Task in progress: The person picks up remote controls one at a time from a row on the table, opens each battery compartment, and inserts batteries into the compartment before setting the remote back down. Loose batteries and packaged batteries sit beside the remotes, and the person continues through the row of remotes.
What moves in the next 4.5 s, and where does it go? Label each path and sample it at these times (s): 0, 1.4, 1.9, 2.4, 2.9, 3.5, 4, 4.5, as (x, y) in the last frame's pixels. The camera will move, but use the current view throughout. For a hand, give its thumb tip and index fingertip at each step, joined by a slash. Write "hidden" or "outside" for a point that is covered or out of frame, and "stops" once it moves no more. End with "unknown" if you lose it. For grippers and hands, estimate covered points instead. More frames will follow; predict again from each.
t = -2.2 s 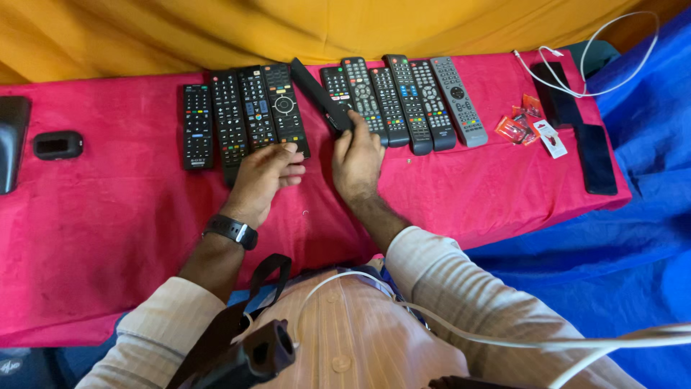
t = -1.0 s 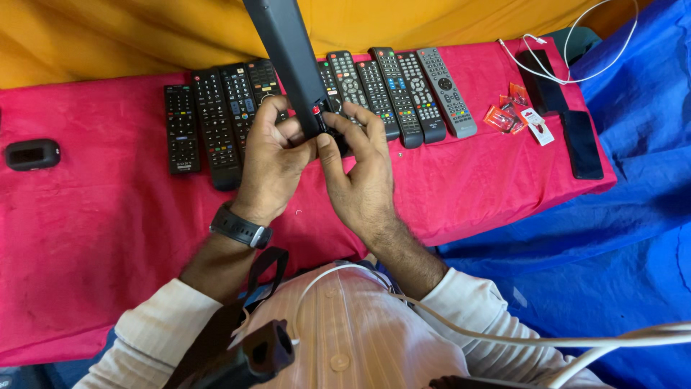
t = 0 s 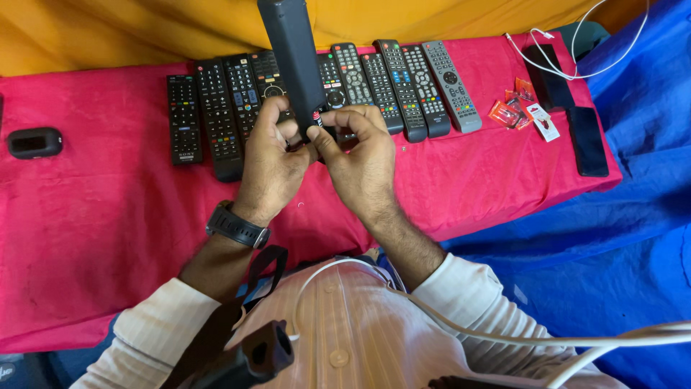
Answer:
slim black remote: (297, 67) (311, 89) (305, 90) (321, 98) (327, 99) (329, 103) (313, 107) (296, 100)
small black and red battery: (317, 120) (310, 118) (309, 116) (322, 128) hidden hidden (373, 150) hidden
left hand: (322, 139)/(307, 106) (308, 136)/(304, 109) (307, 132)/(299, 105) (319, 143)/(314, 118) (326, 146)/(318, 115) (337, 151)/(317, 114) (310, 133)/(310, 123) (293, 122)/(288, 113)
right hand: (313, 131)/(325, 119) (312, 127)/(316, 107) (313, 133)/(318, 128) (322, 120)/(327, 118) (327, 122)/(334, 125) (333, 128)/(332, 126) (367, 124)/(375, 130) (380, 150)/(390, 140)

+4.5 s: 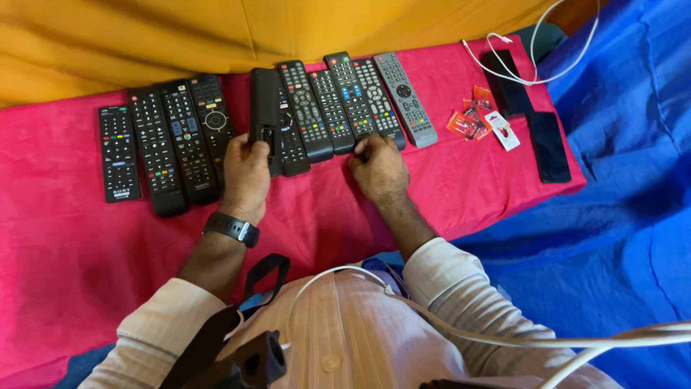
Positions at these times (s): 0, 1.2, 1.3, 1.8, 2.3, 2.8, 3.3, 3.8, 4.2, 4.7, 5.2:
slim black remote: (265, 119) (213, 134) (209, 134) (190, 142) (200, 144) stops
black remote with silver ring: (214, 121) (214, 121) (214, 121) (214, 121) (214, 121) (214, 121) (183, 146) (196, 146) (181, 134) (184, 125) (198, 107)
small black and red battery: hidden hidden hidden hidden hidden hidden hidden hidden hidden (208, 141) (227, 137)
left hand: (265, 140)/(261, 131) (215, 151)/(210, 151) (208, 149)/(201, 145) (190, 139)/(190, 157) (222, 166)/(203, 150) (219, 169)/(196, 150) (231, 178)/(193, 159) (228, 155)/(193, 161) (194, 133)/(189, 125) (168, 100)/(229, 109) (196, 93)/(244, 105)
right hand: (353, 162)/(362, 152) (256, 148)/(269, 133) (256, 145)/(268, 130) (243, 147)/(255, 131) (251, 157)/(258, 143) (257, 163)/(268, 132) (259, 160)/(266, 135) (259, 161)/(266, 139) (247, 159)/(253, 143) (219, 159)/(220, 121) (236, 154)/(233, 124)

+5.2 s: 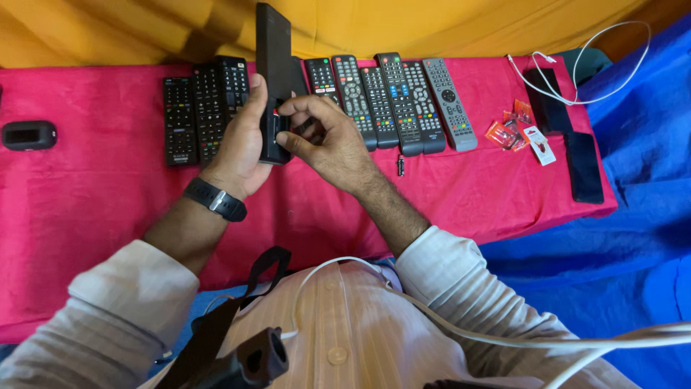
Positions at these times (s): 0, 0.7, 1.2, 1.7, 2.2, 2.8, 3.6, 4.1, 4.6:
black remote with silver ring: (274, 84) (279, 96) (263, 94) (224, 105) (213, 76) (204, 94) (217, 107) (218, 98) (218, 98)
long black remote with blue buttons: (236, 97) (236, 97) (236, 97) (236, 97) (236, 97) (236, 97) (144, 99) (161, 95) (153, 72)
small black and red battery: (276, 122) (283, 141) (323, 165) hidden hidden (358, 166) stops
left hand: (251, 77)/(293, 93) (261, 98)/(291, 121) (250, 105)/(259, 119) (246, 118)/(214, 128) (237, 82)/(221, 92) (208, 96)/(229, 104) (221, 130)/(200, 111) (233, 143)/(201, 114) (193, 114)/(194, 110)
right hand: (280, 140)/(281, 110) (297, 127)/(299, 130) (318, 151)/(330, 147) (323, 171)/(336, 163) (289, 158)/(301, 159) (246, 137)/(255, 144) (256, 145)/(267, 145) (263, 157)/(278, 152) (233, 146)/(246, 126)

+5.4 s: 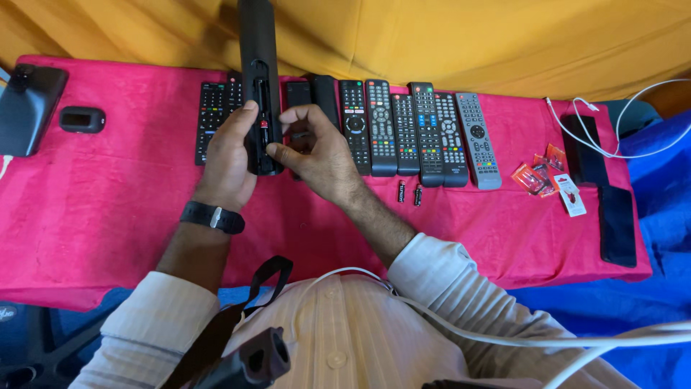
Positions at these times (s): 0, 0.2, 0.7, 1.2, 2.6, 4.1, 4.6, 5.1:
long black remote with blue buttons: (260, 84) (271, 83) (315, 70) (341, 80) (347, 79) (373, 80) (387, 83) (396, 85)
small black and red battery: (265, 134) (274, 133) hidden hidden hidden (360, 145) (384, 155) hidden
left hand: (247, 102)/(267, 105) (257, 103)/(274, 101) (295, 97)/(303, 99) (315, 104)/(320, 106) (319, 104)/(322, 105) (346, 110)/(339, 107) (363, 121)/(351, 113) (370, 127)/(354, 116)
right hand: (272, 152)/(286, 119) (279, 150)/(281, 119) (307, 141)/(311, 112) (327, 125)/(330, 115) (329, 124)/(336, 119) (375, 132)/(379, 137) (389, 146)/(392, 150) (394, 155)/(392, 157)

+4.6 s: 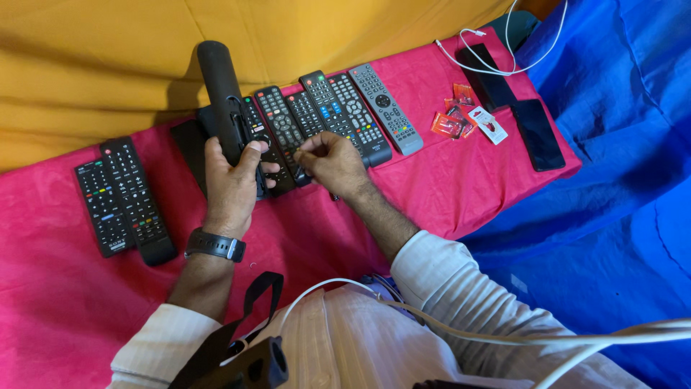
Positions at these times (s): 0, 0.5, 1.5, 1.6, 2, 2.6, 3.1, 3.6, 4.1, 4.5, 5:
long black remote with blue buttons: (230, 115) (238, 115) (236, 120) (236, 120) (230, 122) (226, 125) (224, 126) (197, 143) (216, 132) (257, 125) (276, 97)
small black and red battery: (299, 164) hidden hidden hidden hidden hidden hidden (329, 195) stops
left hand: (257, 143)/(243, 138) (266, 146)/(246, 140) (267, 149)/(245, 140) (266, 150)/(245, 142) (263, 150)/(242, 144) (258, 153)/(238, 147) (257, 154)/(237, 149) (230, 165)/(215, 158) (247, 160)/(234, 152) (284, 154)/(270, 148) (284, 138)/(268, 128)
right hand: (299, 155)/(304, 157) (307, 162)/(308, 163) (311, 187)/(317, 178) (310, 188)/(316, 179) (315, 184)/(322, 175) (323, 179)/(328, 170) (326, 179)/(329, 170) (346, 172)/(355, 164) (335, 176)/(345, 170) (313, 162)/(316, 151) (283, 168)/(288, 162)

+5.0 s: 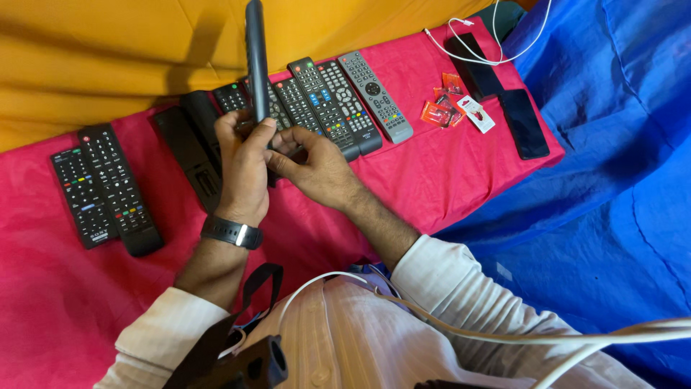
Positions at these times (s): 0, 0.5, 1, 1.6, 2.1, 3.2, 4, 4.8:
long black remote with blue buttons: (258, 81) (262, 86) (311, 90) (386, 87) (419, 93) (401, 108) (409, 90) (409, 89)
left hand: (267, 124)/(250, 114) (296, 126)/(276, 103) (316, 122)/(304, 110) (317, 130)/(311, 123) (300, 137)/(292, 128) (180, 172)/(148, 166) (201, 153)/(171, 143) (236, 131)/(216, 124)
right hand: (266, 156)/(272, 150) (287, 154)/(286, 143) (325, 146)/(317, 138) (405, 122)/(397, 120) (429, 116)/(426, 118) (300, 145)/(310, 134) (409, 121)/(435, 99) (399, 120)/(415, 118)

